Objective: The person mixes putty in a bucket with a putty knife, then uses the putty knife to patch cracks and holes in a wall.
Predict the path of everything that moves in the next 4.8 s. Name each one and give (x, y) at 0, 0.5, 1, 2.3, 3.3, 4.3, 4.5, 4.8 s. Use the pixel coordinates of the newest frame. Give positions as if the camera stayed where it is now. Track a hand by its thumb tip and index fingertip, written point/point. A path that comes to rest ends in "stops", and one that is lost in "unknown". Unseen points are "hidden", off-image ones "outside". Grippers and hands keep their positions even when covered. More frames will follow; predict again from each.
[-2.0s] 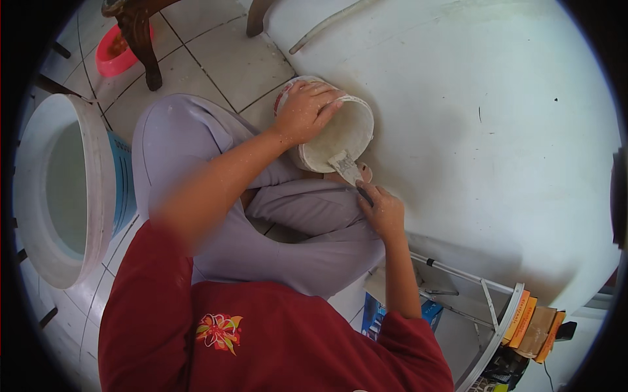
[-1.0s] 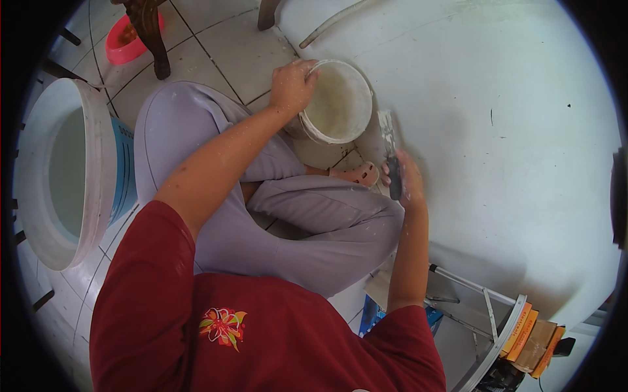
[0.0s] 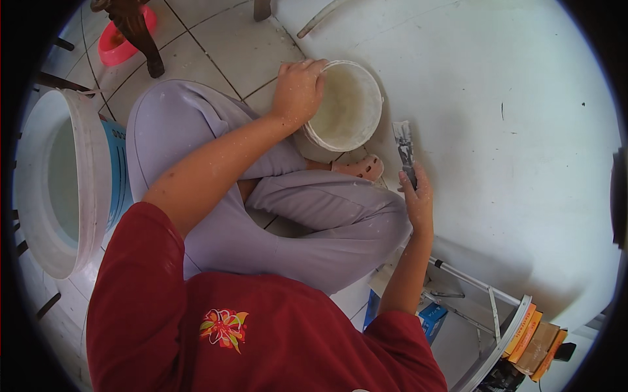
small white putty bucket: (339, 108) (344, 126) (344, 128) (346, 123) (349, 126) (351, 123) (349, 124) (353, 128)
putty knife with dark handle: (406, 155) (404, 159) (391, 162) (363, 146) (374, 147) (345, 134) (351, 134) (340, 127)
left hand: (321, 73)/(324, 62) (354, 107)/(359, 92) (358, 114)/(364, 100) (347, 87)/(349, 77) (352, 93)/(352, 81) (349, 92)/(351, 81) (346, 91)/(343, 82) (350, 97)/(350, 86)
right hand: (402, 171)/(405, 164) (409, 178)/(412, 157) (397, 176)/(396, 159) (355, 163)/(371, 151) (380, 159)/(384, 143) (360, 136)/(347, 131) (364, 137)/(351, 131) (357, 131)/(348, 128)

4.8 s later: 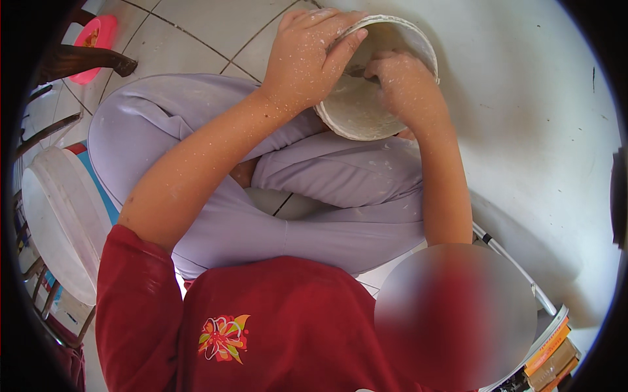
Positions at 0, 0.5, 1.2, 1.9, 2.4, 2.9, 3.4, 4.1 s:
small white putty bucket: (373, 78) (372, 78) (366, 73) (367, 72) (368, 71) (367, 71) (355, 67) (339, 35)
putty knife with dark handle: (361, 73) (365, 82) (357, 76) (364, 55) (367, 89) (451, 104) (473, 141) hidden
left hand: (361, 34)/(360, 17) (352, 34)/(349, 23) (335, 26)/(331, 14) (337, 28)/(333, 17) (339, 28)/(334, 17) (341, 29)/(340, 19) (318, 34)/(324, 19) (300, 12)/(299, 0)
right hand: (385, 78)/(373, 74) (372, 88)/(372, 78) (350, 71)/(353, 54) (358, 61)/(374, 51) (370, 94)/(380, 83) (480, 128)/(477, 128) (459, 178)/(476, 158) unknown

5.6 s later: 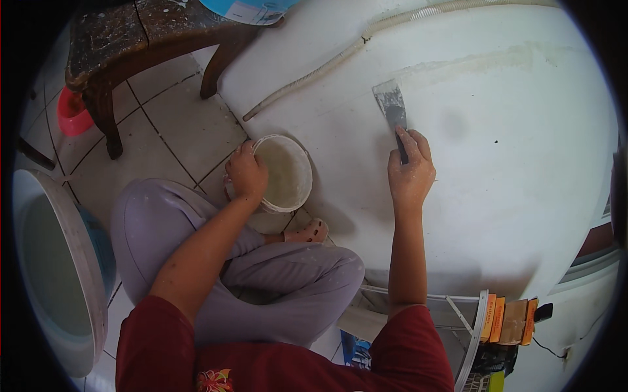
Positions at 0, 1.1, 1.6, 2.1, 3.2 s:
putty knife with dark handle: (396, 120) (395, 132) (381, 134) (373, 129) (358, 143)
right hand: (403, 153)/(400, 130) (398, 158)/(397, 141) (388, 160)/(386, 142) (382, 156)/(378, 140) (363, 149)/(360, 159)

